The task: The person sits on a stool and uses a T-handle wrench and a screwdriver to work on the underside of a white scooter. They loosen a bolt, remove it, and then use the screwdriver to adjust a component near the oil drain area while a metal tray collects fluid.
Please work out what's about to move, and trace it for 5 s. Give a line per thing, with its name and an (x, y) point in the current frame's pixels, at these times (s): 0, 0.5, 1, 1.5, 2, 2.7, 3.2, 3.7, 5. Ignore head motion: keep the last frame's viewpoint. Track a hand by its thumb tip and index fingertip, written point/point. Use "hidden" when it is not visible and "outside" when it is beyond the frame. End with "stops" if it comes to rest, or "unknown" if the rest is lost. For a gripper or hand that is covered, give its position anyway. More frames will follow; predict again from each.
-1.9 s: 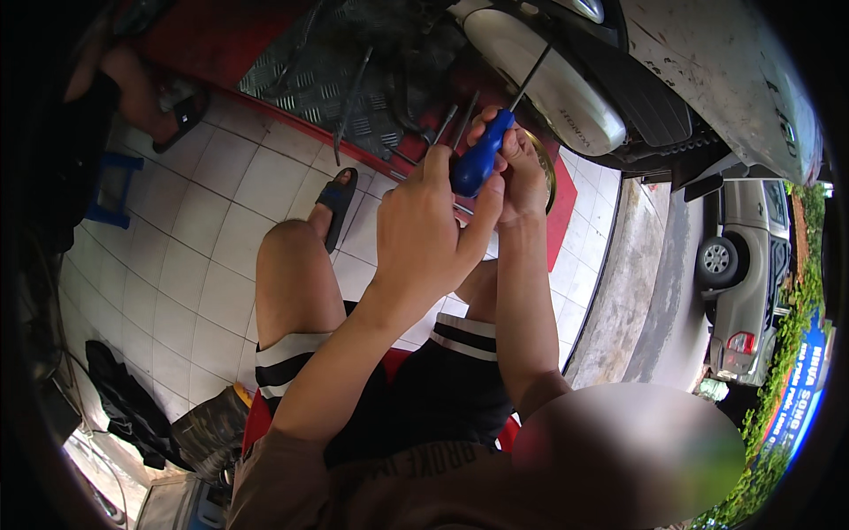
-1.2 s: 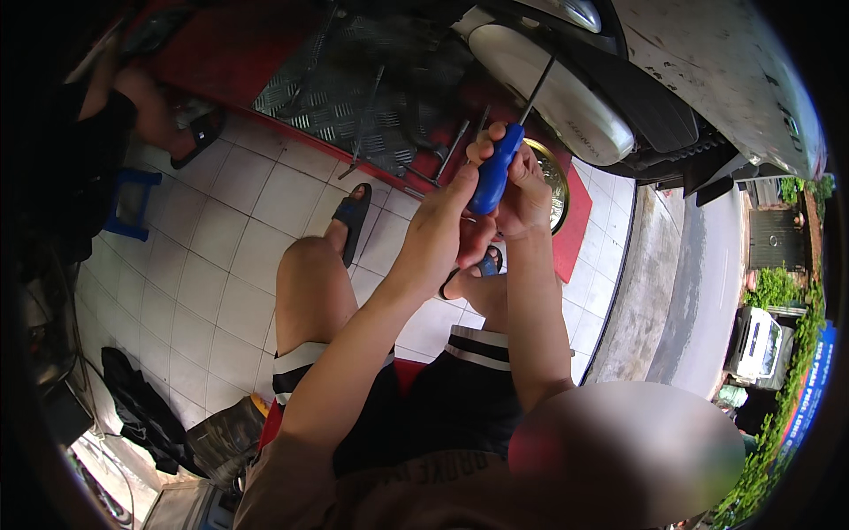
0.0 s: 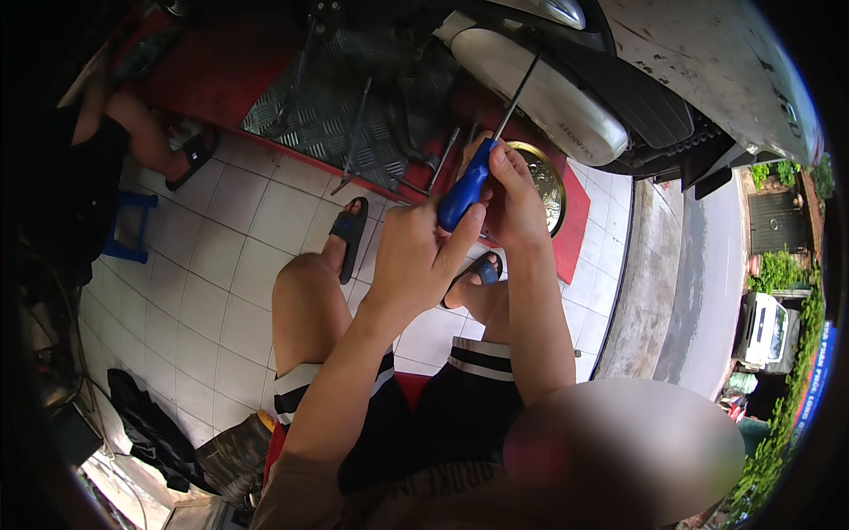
left hand: (474, 207)/(462, 217) (476, 208)/(463, 201) (437, 183)/(470, 221) (442, 175)/(478, 206) (434, 176)/(466, 204) (473, 203)/(452, 177) (469, 205)/(452, 175) (484, 205)/(456, 182) (480, 193)/(456, 176)
right hand: (491, 151)/(472, 148) (505, 157)/(480, 142) (492, 160)/(470, 138) (492, 166)/(463, 147) (485, 156)/(477, 151) (487, 152)/(467, 141) (490, 163)/(472, 158) (507, 170)/(466, 146) (500, 141)/(476, 127)

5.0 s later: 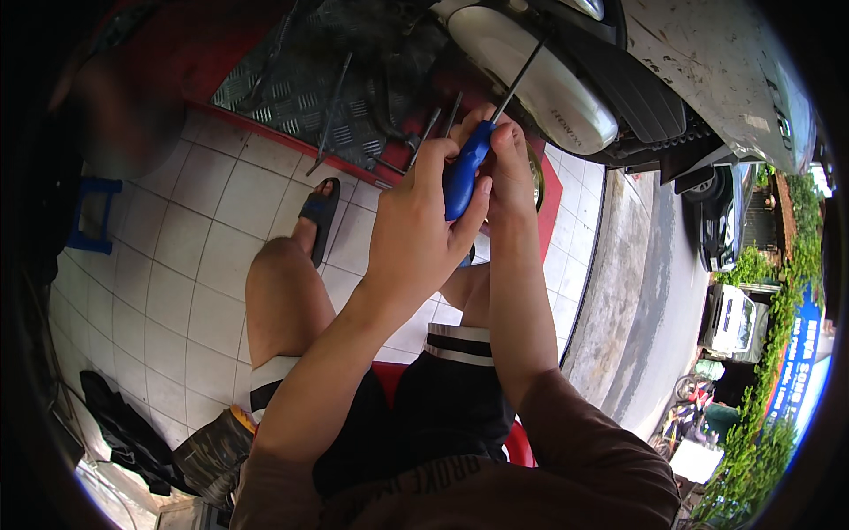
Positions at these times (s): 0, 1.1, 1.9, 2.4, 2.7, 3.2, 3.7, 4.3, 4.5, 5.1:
blue-handled screwdriver: (480, 138) (476, 136) (482, 147) (478, 143) (469, 142) (489, 154) (478, 147) (487, 149) (484, 149) (464, 142)
left hand: (479, 175)/(454, 155) (474, 163)/(458, 170) (479, 189)/(456, 151) (467, 176)/(464, 177) (465, 193)/(443, 158) (471, 189)/(471, 188) (455, 176)/(467, 177) (459, 177)/(487, 198) (453, 171)/(479, 189) (449, 181)/(438, 169)
right hand: (502, 121)/(474, 105) (534, 52)/(546, 34) (533, 48)/(551, 35) (537, 48)/(547, 35) (534, 47)/(547, 35) (536, 47)/(551, 34) (535, 46)/(545, 34) (538, 48)/(543, 32) (537, 49)/(545, 34) (529, 47)/(546, 35)

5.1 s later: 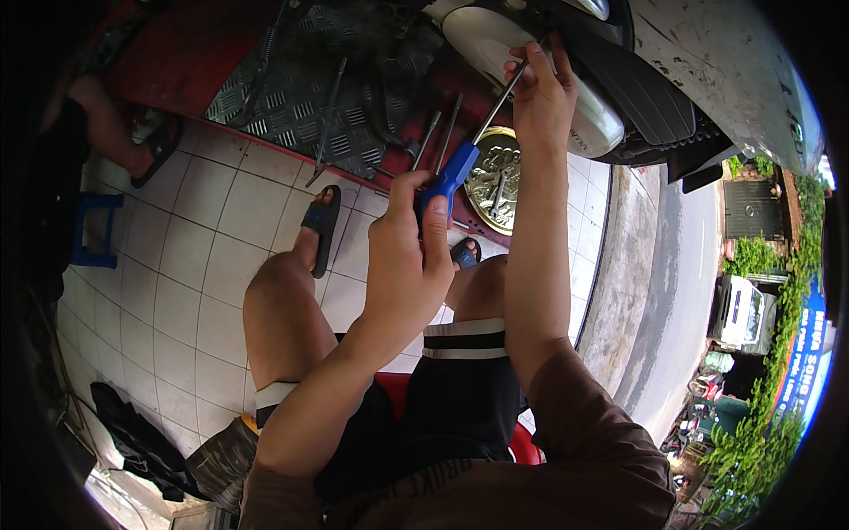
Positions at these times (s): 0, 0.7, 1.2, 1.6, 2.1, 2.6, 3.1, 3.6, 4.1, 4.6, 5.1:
blue-handled screwdriver: (466, 155) (456, 230) (473, 238) (464, 244) (460, 249) (524, 251) (540, 216) (571, 208) (571, 207) (572, 211) (576, 212)
left hand: (450, 201)/(438, 187) (467, 263)/(439, 283) (483, 264)/(462, 271) (477, 275)/(454, 276) (470, 274)/(442, 282) (508, 301)/(486, 291) (528, 270)/(514, 229) (549, 279)/(550, 231) (545, 276)/(547, 231) (548, 280)/(550, 232) (555, 280)/(553, 233)
right hand: (532, 49)/(550, 35) (479, 103)/(490, 82) (474, 177)/(475, 183) (477, 185)/(482, 189) (477, 182)/(477, 190) (567, 144)/(537, 121) (571, 145)/(542, 126) (602, 142)/(575, 120) stops

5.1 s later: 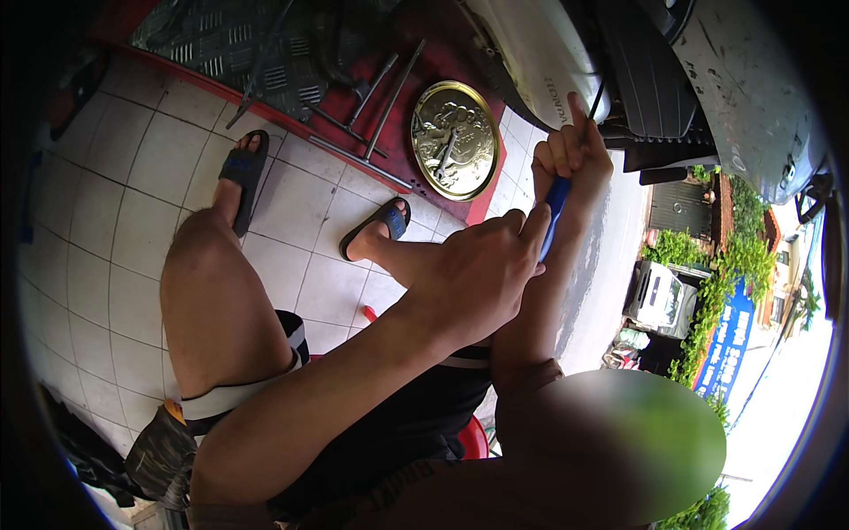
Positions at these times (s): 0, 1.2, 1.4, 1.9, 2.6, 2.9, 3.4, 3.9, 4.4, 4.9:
blue-handled screwdriver: (560, 188) (581, 197) (579, 185) (575, 176) (584, 176) (595, 183) (580, 180) (583, 183) (578, 181) (585, 188)
left hand: (532, 262)/(536, 209) (534, 264)/(502, 255) (559, 287)/(528, 271) (570, 246)/(523, 235) (564, 196)/(542, 246) (593, 241)/(535, 246) (573, 237)/(527, 247) (573, 234)/(532, 251) (556, 229)/(528, 249) (571, 242)/(546, 248)
right hand: (593, 121)/(569, 93) (582, 184)/(569, 201) (591, 175)/(573, 184) (577, 132)/(565, 153) (573, 196)/(560, 156) (579, 189)/(560, 169) (574, 177)/(557, 156) (580, 179)/(560, 156) (580, 181)/(558, 151) (587, 179)/(572, 156)

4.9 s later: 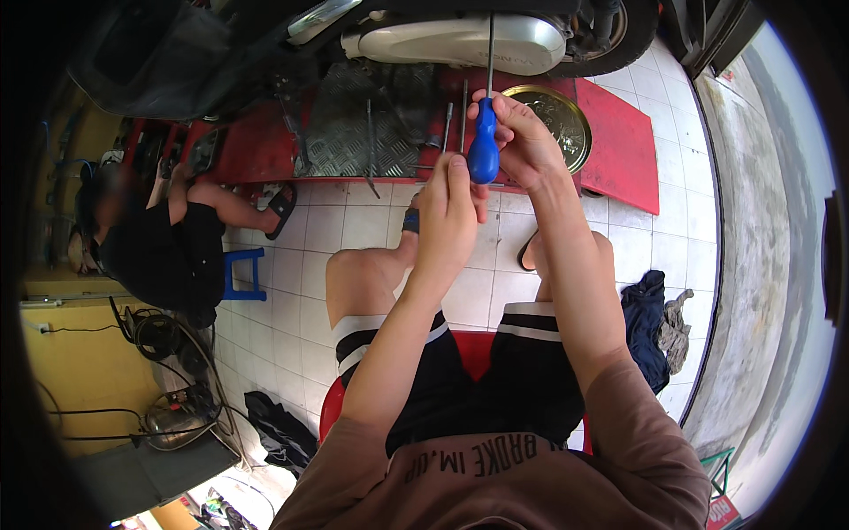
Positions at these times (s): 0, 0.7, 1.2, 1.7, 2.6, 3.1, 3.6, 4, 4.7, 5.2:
blue-handled screwdriver: (487, 109) (491, 114) (480, 116) (469, 118) stops
left hand: (467, 154)/(487, 170) (503, 163)/(481, 171) (473, 153)/(476, 150) (453, 160)/(452, 153) (450, 148)/(454, 142) (468, 161)/(458, 149) (477, 170)/(459, 151) (442, 156)/(451, 150) (448, 152)/(451, 146) (465, 158)/(455, 143)
right hand: (503, 98)/(481, 96) (500, 100)/(478, 97) (489, 103)/(472, 104) (458, 112)/(457, 120) (464, 102)/(450, 107) (461, 104)/(446, 103) (469, 88)/(457, 93) (467, 91)/(452, 94) (466, 83)/(452, 84) (471, 77)/(460, 82)

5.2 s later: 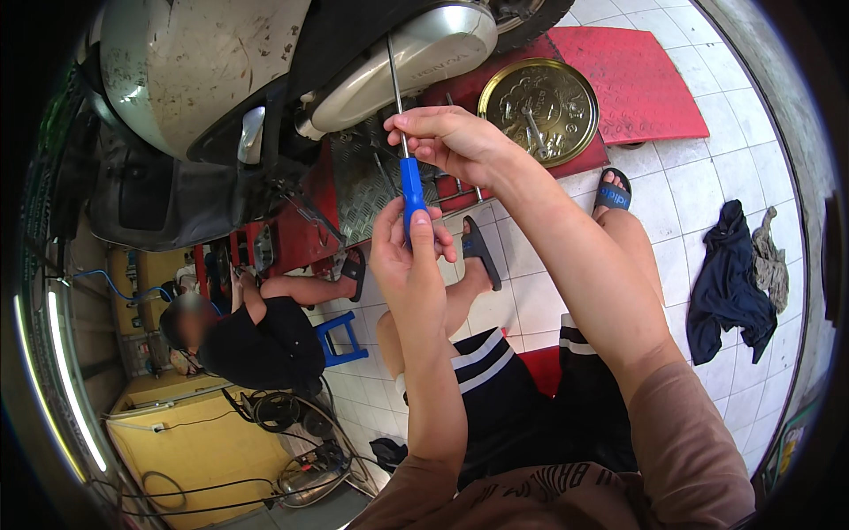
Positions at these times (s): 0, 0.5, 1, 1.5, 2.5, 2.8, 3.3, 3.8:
blue-handled screwdriver: (409, 167) (410, 167) (420, 170) (451, 158) (450, 152) (446, 151) (450, 152) (458, 149)
left hand: (417, 211)/(413, 193) (420, 209)/(424, 192) (422, 209)/(428, 189) (434, 200)/(465, 178) (463, 219)/(465, 194) (452, 218)/(461, 184) (464, 219)/(470, 194) (475, 218)/(479, 204)
right hand: (395, 118)/(394, 126) (398, 109)/(403, 111) (392, 61)/(403, 31) (401, 49)/(409, 24) (445, 105)/(442, 110) (438, 101)/(437, 110) (444, 101)/(437, 105) (451, 99)/(447, 103)

